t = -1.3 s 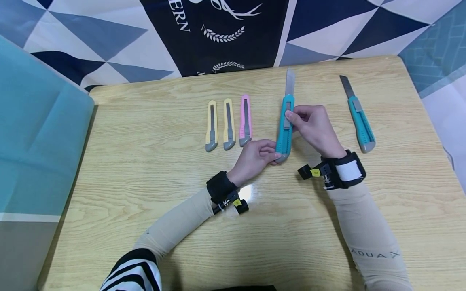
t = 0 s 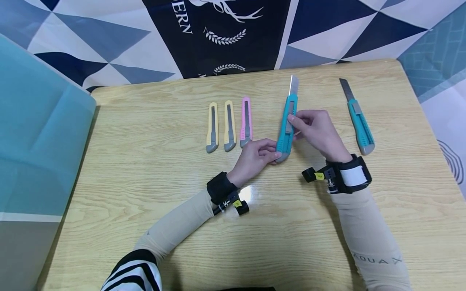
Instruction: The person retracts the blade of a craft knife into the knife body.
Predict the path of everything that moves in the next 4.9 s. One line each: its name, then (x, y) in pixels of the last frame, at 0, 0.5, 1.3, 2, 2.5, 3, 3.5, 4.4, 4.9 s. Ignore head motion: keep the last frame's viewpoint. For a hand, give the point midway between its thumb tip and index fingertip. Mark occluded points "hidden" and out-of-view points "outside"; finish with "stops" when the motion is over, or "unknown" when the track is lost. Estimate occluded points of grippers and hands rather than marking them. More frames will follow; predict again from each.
teal craft knife: (287, 128) (287, 128) (287, 126) (285, 125) (285, 124) (284, 124) (283, 123) (282, 121) (280, 120)
left hand: (289, 150) (289, 150) (288, 149) (287, 147) (286, 146) (286, 146) (285, 146) (285, 144) (283, 142)
right hand: (295, 118) (295, 120) (294, 120) (293, 120) (292, 124) (291, 124) (289, 125) stops

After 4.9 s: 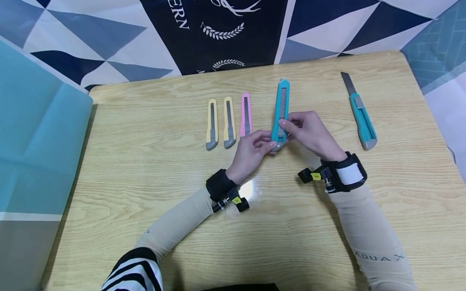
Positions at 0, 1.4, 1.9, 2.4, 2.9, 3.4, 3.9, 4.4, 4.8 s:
teal craft knife: (280, 116) (279, 117) (278, 116) (278, 116) (278, 110) (266, 112) (265, 115) stops
left hand: (283, 139) (282, 140) (281, 138) (281, 137) (286, 148) (279, 138) (285, 145) (286, 145) (288, 149)
right hand: (287, 124) (285, 128) (285, 124) (285, 123) (288, 114) (277, 118) (276, 119) (277, 124) (294, 110)

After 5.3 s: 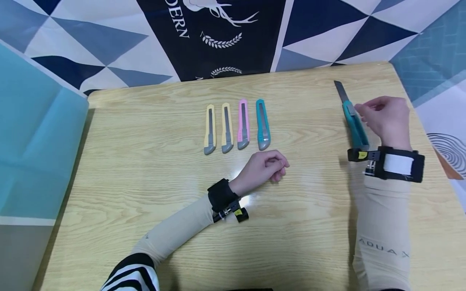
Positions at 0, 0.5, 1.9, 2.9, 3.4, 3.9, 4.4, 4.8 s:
large teal craft knife: (355, 128) (355, 129) (298, 141) (295, 154) stops
left hand: (294, 165) (297, 170) (296, 160) (297, 176) stops
right hand: (367, 105) (362, 128) (305, 146) (305, 128) (303, 130) (302, 131) (301, 133) (302, 134)

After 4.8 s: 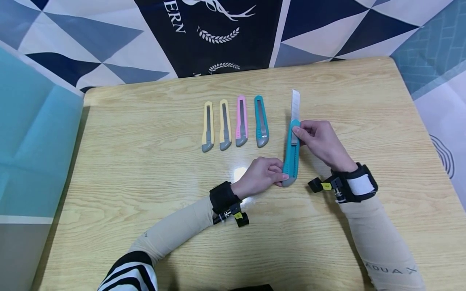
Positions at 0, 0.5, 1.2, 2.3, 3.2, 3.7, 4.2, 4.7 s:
large teal craft knife: (292, 153) (291, 153) (291, 149) (290, 150) (289, 149) (289, 142) stops
left hand: (295, 176) (295, 176) (295, 170) (294, 171) (293, 170) (292, 162) stops
right hand: (301, 131) (299, 133) (300, 132) (298, 137) (297, 138) stops

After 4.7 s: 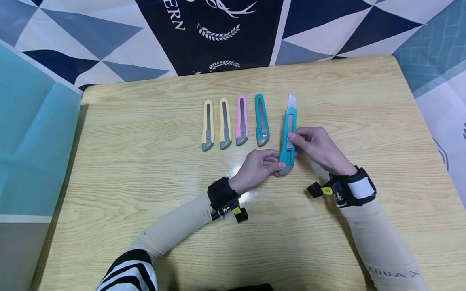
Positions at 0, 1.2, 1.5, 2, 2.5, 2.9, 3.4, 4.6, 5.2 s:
large teal craft knife: (288, 141) (286, 141) (285, 140) (287, 134) (288, 135) (286, 137) (285, 137) (284, 136) (284, 132)
left hand: (292, 162) (291, 161) (289, 160) (290, 156) (291, 157) (290, 159) (289, 158) (288, 157) (287, 153)

